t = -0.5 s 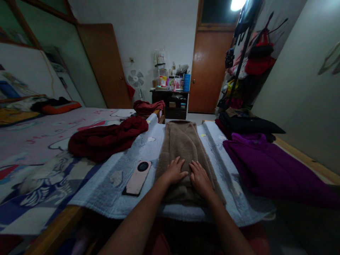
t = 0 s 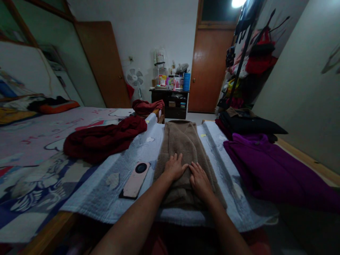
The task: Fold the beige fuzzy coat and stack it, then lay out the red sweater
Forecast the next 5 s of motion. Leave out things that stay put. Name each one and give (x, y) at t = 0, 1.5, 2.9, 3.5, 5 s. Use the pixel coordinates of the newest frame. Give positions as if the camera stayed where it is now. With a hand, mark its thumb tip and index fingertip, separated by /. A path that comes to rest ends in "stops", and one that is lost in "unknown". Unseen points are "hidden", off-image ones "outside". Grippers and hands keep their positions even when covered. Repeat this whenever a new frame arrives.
left hand: (187, 164)/(181, 154) (181, 148)/(178, 144) (177, 155)/(179, 151) (183, 172)/(181, 161) (185, 176)/(189, 169)
right hand: (193, 176)/(189, 166) (194, 177)/(189, 166) (194, 177)/(189, 166) (193, 177)/(189, 166) (191, 160)/(191, 153)

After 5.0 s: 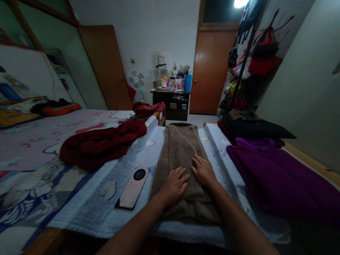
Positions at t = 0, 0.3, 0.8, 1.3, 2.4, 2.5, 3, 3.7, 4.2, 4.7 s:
left hand: (186, 185)/(190, 176) (187, 184)/(190, 177) (188, 171)/(187, 172) (187, 146)/(185, 140) (188, 150)/(185, 141) stops
right hand: (192, 167)/(192, 158) (192, 165)/(194, 156) (192, 155)/(195, 150) (193, 156)/(195, 151) (185, 133)/(189, 132) (184, 133)/(188, 131) (184, 133)/(187, 131) (186, 134)/(188, 131) (192, 144)/(191, 140) (197, 154)/(195, 148)

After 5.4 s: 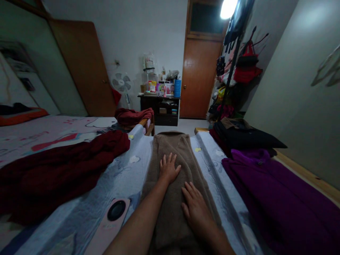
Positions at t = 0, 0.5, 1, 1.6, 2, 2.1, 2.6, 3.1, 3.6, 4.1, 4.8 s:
beige fuzzy coat: (176, 186) (176, 186) (176, 186) (176, 186) (176, 179) (176, 178) (177, 178) (177, 179) (177, 177) (177, 177) (177, 180)
left hand: (179, 166)/(175, 155) (178, 179)/(177, 167) (178, 208)/(180, 191) (176, 222)/(180, 221) (172, 233)/(180, 231) (173, 239)/(181, 233) outside/(184, 239) outside/(186, 237) outside/(180, 236) outside/(181, 238) outside/(177, 240)
right hand: (185, 204)/(181, 189) (184, 204)/(182, 189) (185, 203)/(182, 189) (188, 215)/(181, 214) (192, 229)/(184, 229) (193, 232)/(184, 230) outside/(183, 230) outside/(182, 230) outside/(182, 230) outside/(181, 236) (188, 252)/(177, 226)

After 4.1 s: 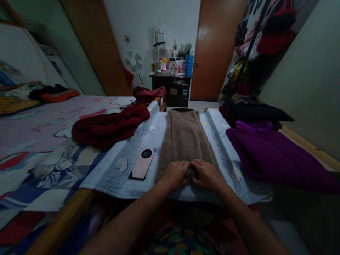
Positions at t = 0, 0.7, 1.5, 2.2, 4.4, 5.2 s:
beige fuzzy coat: (186, 146) (186, 147) (186, 147) (185, 148) (190, 117) (185, 120)
left hand: (187, 180)/(189, 167) (184, 177)/(187, 168) (185, 177)/(187, 169) (185, 143)/(189, 140) unknown
right hand: (194, 178)/(190, 166) (193, 175)/(187, 162) (192, 174)/(187, 166) (196, 169)/(190, 163) (195, 100)/(190, 99) (186, 101)/(185, 101)

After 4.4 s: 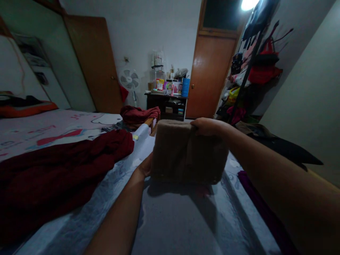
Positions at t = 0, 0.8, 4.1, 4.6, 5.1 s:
beige fuzzy coat: (189, 152) (180, 148) (183, 152) (183, 151) (189, 162)
right hand: (197, 133)/(191, 131) (184, 127)/(182, 127) (199, 145)/(197, 149) (200, 144)/(195, 146) (211, 153)/(204, 155)

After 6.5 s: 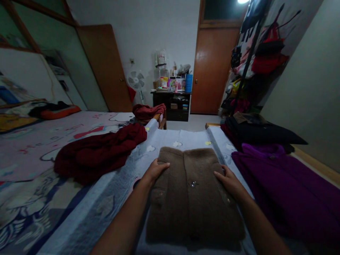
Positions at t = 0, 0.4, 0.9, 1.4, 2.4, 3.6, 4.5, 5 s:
left hand: (171, 163)/(168, 159) (167, 165)/(159, 156) (186, 181)/(184, 169) (186, 182)/(183, 170) (187, 168)/(186, 159) (167, 165)/(159, 155) (170, 165)/(166, 159) (169, 166)/(161, 162)
right hand: (214, 171)/(215, 166) (214, 171)/(217, 163) (188, 179)/(187, 168) (188, 180)/(188, 170) (189, 168)/(186, 160) (208, 164)/(215, 157) (210, 170)/(211, 164) (210, 169)/(210, 167)

